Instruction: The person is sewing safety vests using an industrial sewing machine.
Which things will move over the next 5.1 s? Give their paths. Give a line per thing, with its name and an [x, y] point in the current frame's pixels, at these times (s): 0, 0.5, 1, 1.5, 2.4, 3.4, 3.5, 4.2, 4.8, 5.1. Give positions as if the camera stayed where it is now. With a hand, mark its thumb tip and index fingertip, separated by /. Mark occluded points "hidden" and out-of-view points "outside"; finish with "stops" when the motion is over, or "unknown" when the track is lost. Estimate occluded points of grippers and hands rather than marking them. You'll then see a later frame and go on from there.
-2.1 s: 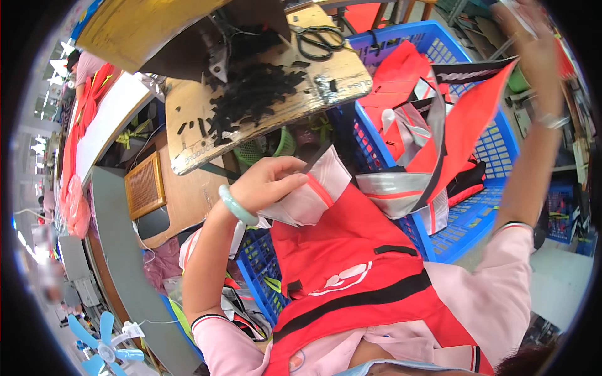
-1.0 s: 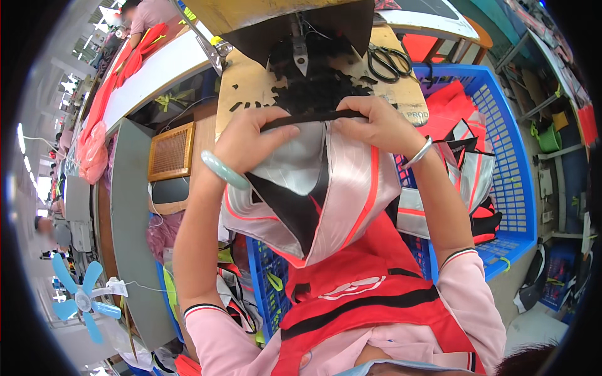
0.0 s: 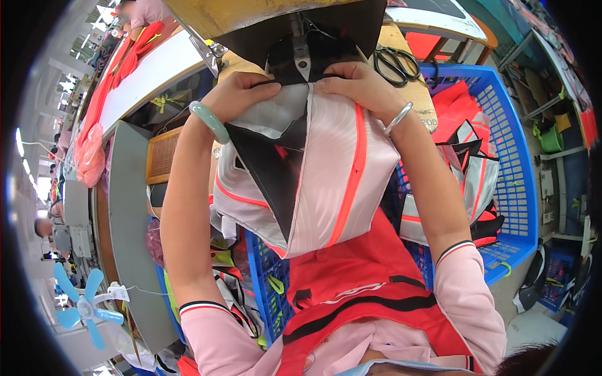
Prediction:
orange and silver vest piece: [303, 169] [305, 165] [350, 232] [356, 238] [320, 177] [316, 161] [317, 163] [338, 226] [342, 210] [321, 176]
left hand: [279, 88]/[276, 92] [273, 90]/[268, 93] [328, 157]/[339, 160] [318, 211]/[309, 204] [297, 105]/[293, 102] [280, 85]/[282, 85] [272, 83]/[275, 84] [303, 203]/[303, 188] [304, 159]/[294, 145] [284, 110]/[278, 110]
right hand: [318, 85]/[318, 89] [324, 80]/[325, 85] [327, 203]/[324, 185] [353, 198]/[356, 188] [329, 101]/[336, 104] [348, 72]/[351, 78] [356, 71]/[359, 78] [332, 200]/[333, 186] [360, 159]/[369, 143] [333, 111]/[339, 109]

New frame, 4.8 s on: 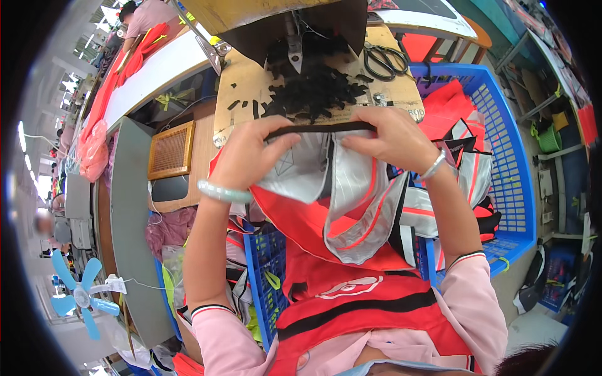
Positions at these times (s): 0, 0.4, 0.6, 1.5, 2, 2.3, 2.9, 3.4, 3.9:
orange and silver vest piece: [331, 190] [313, 162] [310, 157] [318, 217] [325, 247] [369, 246] [346, 256] [393, 263] [396, 281]
orange and silver vest piece: hidden hidden hidden hidden [218, 208] [218, 208] [215, 237] [247, 243] [282, 243]
left hand: [295, 140]/[287, 129] [280, 100]/[274, 102] [275, 91]/[272, 92] [296, 173]/[299, 160] [307, 206]/[311, 192] [297, 253]/[298, 223] [248, 250]/[237, 227] [312, 232]/[318, 217] [304, 279]/[324, 256]
right hand: [348, 142]/[356, 128] [324, 101]/[331, 101] [317, 89]/[324, 88] [364, 182]/[351, 153] [329, 231]/[321, 211] [366, 214]/[359, 217] [350, 232]/[358, 234] [412, 235]/[406, 237] [386, 291]/[400, 271]

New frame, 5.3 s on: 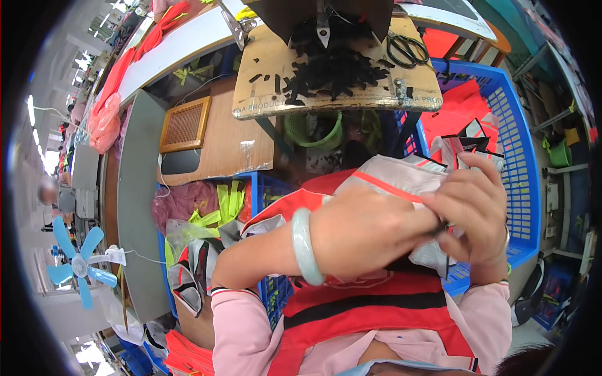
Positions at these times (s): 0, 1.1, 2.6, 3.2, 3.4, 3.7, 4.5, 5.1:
orange and silver vest piece: [404, 193] [369, 153] [481, 183] [478, 170] stops
orange and silver vest piece: [287, 209] [290, 137] [318, 198] [296, 191] [312, 198] [313, 200] [313, 199] [312, 207]
left hand: [405, 235]/[420, 218] [318, 76]/[312, 72] [393, 161]/[385, 152] [372, 228]/[378, 215] [332, 362]/[375, 347] [319, 367]/[358, 360] outside [222, 277]/[216, 281]
right hand: [432, 227]/[438, 197] [349, 69]/[351, 68] [545, 137]/[545, 125] [355, 194]/[352, 186] [366, 200]/[367, 195] [366, 198]/[367, 194] [364, 196]/[364, 190] [383, 197]/[382, 194]

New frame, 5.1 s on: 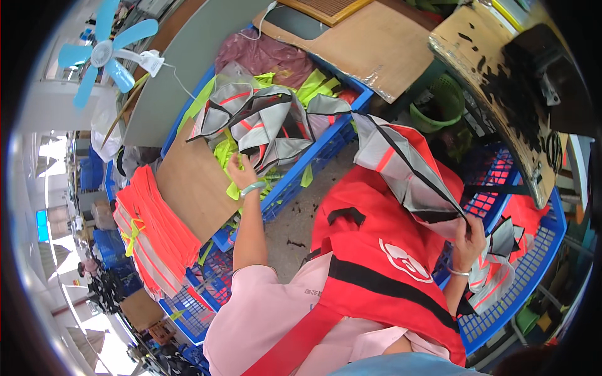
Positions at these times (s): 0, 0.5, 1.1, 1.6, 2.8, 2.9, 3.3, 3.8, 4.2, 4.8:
orange and silver vest piece: [409, 171] [438, 220] [477, 259] [508, 252] [486, 142] [487, 143] [495, 148] [460, 217] [485, 255] [486, 240]
orange and silver vest piece: [273, 127] [275, 116] [394, 123] [482, 138] stops
left hand: [249, 152]/[238, 152] [266, 147]/[259, 143] [274, 81]/[271, 83] [491, 252]/[512, 233] [517, 85]/[507, 79] [520, 84]/[511, 77] [515, 88]/[507, 81] [491, 171]/[487, 171] [476, 218]/[475, 205] [524, 181]/[524, 167]
right hand: [464, 220]/[465, 217] [521, 285]/[521, 283] [504, 306]/[507, 306] [523, 264]/[531, 259] [533, 116]/[529, 112] [535, 115]/[530, 110] [540, 125]/[534, 123] [481, 205]/[474, 194] [507, 270]/[503, 257] [529, 196]/[530, 183]

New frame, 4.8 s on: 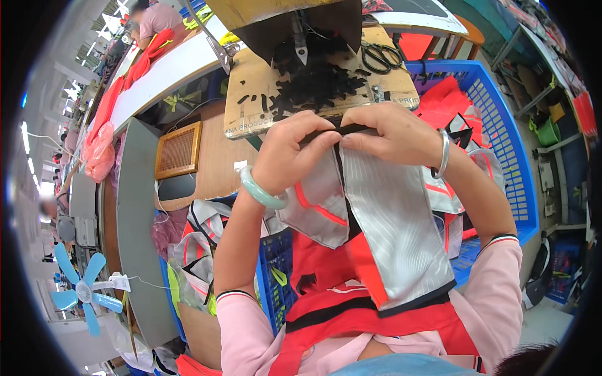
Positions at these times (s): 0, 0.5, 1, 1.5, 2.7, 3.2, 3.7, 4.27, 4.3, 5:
orange and silver vest piece: [362, 211] [329, 168] [328, 149] [326, 141] [372, 195] [338, 173] [320, 141] [319, 134] [319, 134] [364, 188]
left hand: [334, 145]/[328, 135] [307, 109]/[303, 106] [299, 85]/[296, 84] [295, 75]/[294, 75] [351, 172]/[348, 157] [305, 140]/[308, 128] [296, 91]/[289, 94] [290, 76]/[285, 82] [290, 75]/[285, 81] [364, 144]/[355, 149]
right hand: [351, 145]/[349, 132] [333, 101]/[335, 96] [321, 80]/[323, 80] [317, 70]/[319, 71] [354, 168]/[356, 162] [346, 127]/[348, 115] [324, 83]/[327, 81] [322, 70]/[321, 72] [322, 69]/[321, 71] [327, 181]/[321, 169]

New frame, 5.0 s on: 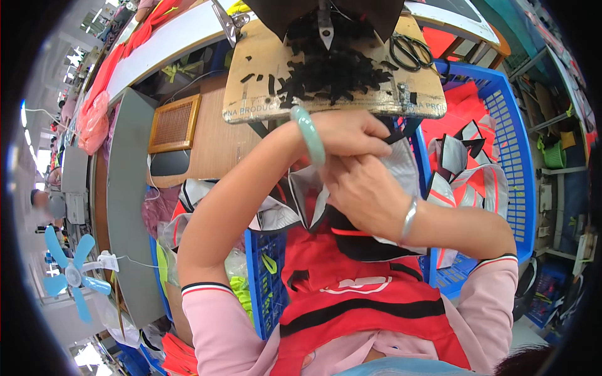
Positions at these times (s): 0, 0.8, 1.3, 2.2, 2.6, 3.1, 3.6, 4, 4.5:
orange and silver vest piece: [376, 202] [376, 217] [395, 222] [365, 152] [365, 146] [425, 204] [493, 184] [471, 190] [471, 190]
orange and silver vest piece: [277, 205] [258, 201] [297, 267] [287, 143] [287, 132] [295, 180] [344, 227] [335, 222] [319, 212]
left hand: [385, 153]/[371, 154] [291, 204]/[297, 188] [342, 262]/[346, 235] [310, 68]/[307, 69] [305, 56]/[309, 55] [304, 155]/[299, 150] [376, 209]/[373, 200] [364, 203]/[357, 204] [338, 216]/[344, 196]
right hand: [337, 188]/[331, 173] [345, 208]/[352, 198] [372, 247]/[370, 243] [346, 66]/[348, 67] [345, 53]/[347, 53] [536, 179]/[532, 169] unknown

